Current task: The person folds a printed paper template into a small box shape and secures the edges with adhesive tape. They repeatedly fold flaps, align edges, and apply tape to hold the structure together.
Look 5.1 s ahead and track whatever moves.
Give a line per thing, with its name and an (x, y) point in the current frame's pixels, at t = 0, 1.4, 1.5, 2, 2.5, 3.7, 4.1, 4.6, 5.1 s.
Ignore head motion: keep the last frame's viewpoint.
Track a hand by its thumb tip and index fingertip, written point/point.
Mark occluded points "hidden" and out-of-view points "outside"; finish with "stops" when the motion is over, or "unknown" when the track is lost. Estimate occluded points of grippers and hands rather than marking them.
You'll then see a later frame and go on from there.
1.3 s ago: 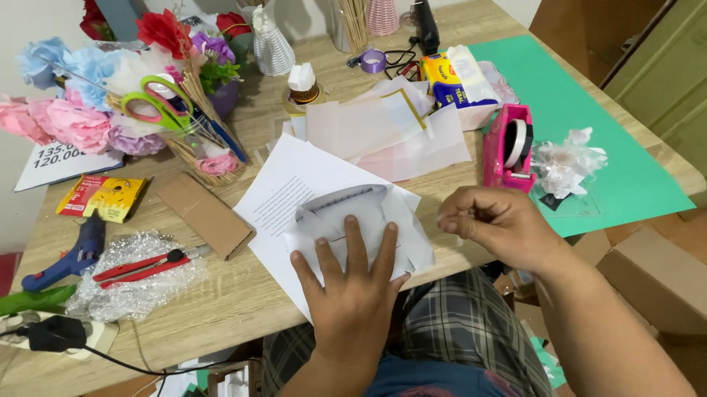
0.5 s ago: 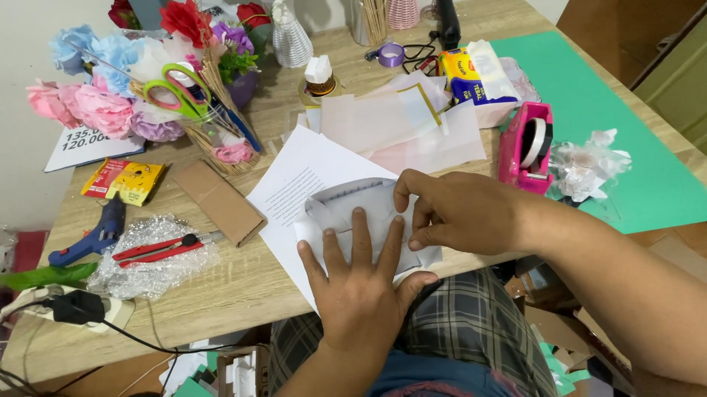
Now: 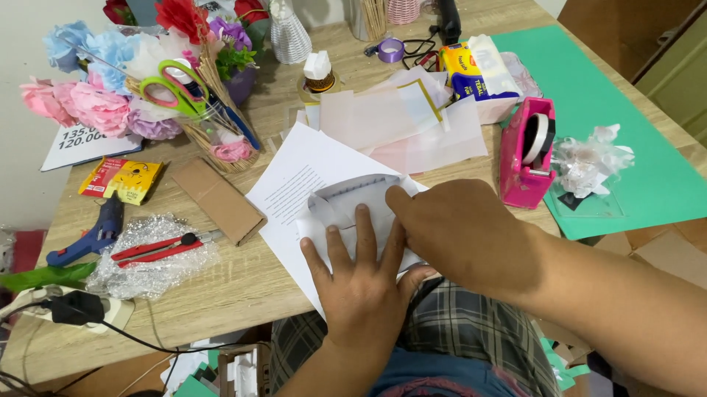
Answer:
folded white paper box: (356, 221) (370, 219) (370, 219) (369, 217) (369, 218) (364, 236) (351, 257) (350, 251) (373, 231)
left hand: (444, 267)/(400, 212) (437, 270)/(403, 212) (436, 270)/(403, 213) (433, 267)/(403, 211) (433, 267)/(403, 212) (331, 282)/(311, 254) (311, 276)/(272, 273) (307, 276)/(277, 274) (309, 222)/(288, 185)
right hand: (421, 238)/(414, 213) (544, 160)/(549, 188) (542, 163)/(541, 179) (541, 162)/(538, 170) (527, 181)/(523, 195) (392, 217)/(385, 212) (340, 254)/(317, 226) (338, 248)/(355, 199) (415, 182)/(405, 154)

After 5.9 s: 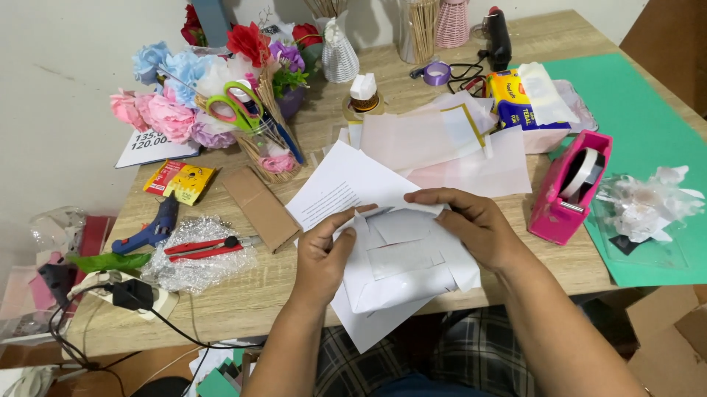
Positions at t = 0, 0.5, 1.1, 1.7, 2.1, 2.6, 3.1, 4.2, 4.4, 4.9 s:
folded white paper box: (407, 256) (406, 259) (402, 259) (388, 248) (391, 243) (384, 243) (387, 245) (391, 244) stops
pink tape dispenser: (571, 186) (571, 186) (571, 186) (571, 186) (565, 183) (538, 178) stops
left hand: (347, 232)/(357, 211) (350, 237)/(369, 243) (331, 256)/(368, 245) (362, 293)/(357, 257) (367, 286)/(360, 254) (357, 280)/(353, 255) (363, 281)/(359, 257) stops
right hand: (440, 214)/(419, 200) (444, 217)/(428, 223) (480, 223)/(434, 213) (451, 242)/(457, 202) (528, 215)/(611, 184) (529, 215)/(581, 177) (560, 187)/(560, 200) (575, 206)/(573, 223) (572, 205)/(569, 219) (572, 208)/(568, 217)

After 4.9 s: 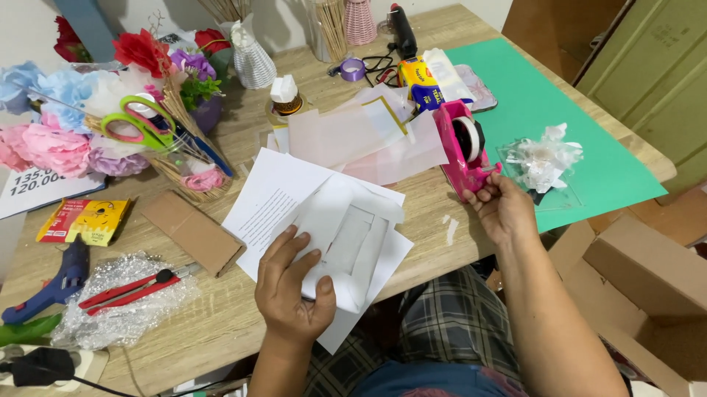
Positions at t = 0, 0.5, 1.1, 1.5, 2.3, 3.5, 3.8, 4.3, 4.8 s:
left hand: (324, 277)/(317, 255) (331, 279)/(320, 258) (334, 282)/(324, 259) (334, 283)/(324, 260) stops
right hand: (493, 173)/(492, 182) (463, 175)/(457, 176) (377, 200)/(373, 201) (374, 199)/(372, 196) (364, 202)/(343, 156) (481, 153)/(486, 172) (488, 151)/(491, 159) (487, 164)/(485, 173) (482, 171)/(484, 188)

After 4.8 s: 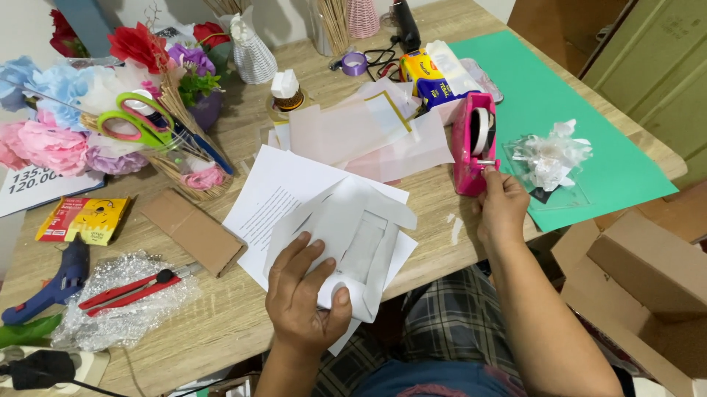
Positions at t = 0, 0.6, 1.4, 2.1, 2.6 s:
folded white paper box: (350, 245) (350, 247) (351, 250) (329, 260) (321, 260)
left hand: (341, 288)/(331, 265) (340, 289)/(330, 267) (342, 289)/(332, 268) (344, 290)/(317, 278) (357, 296)/(326, 284)
right hand: (488, 168)/(490, 186) (483, 172)/(485, 180) (426, 181)/(426, 186) (349, 274)/(323, 226) (340, 277)/(335, 246)

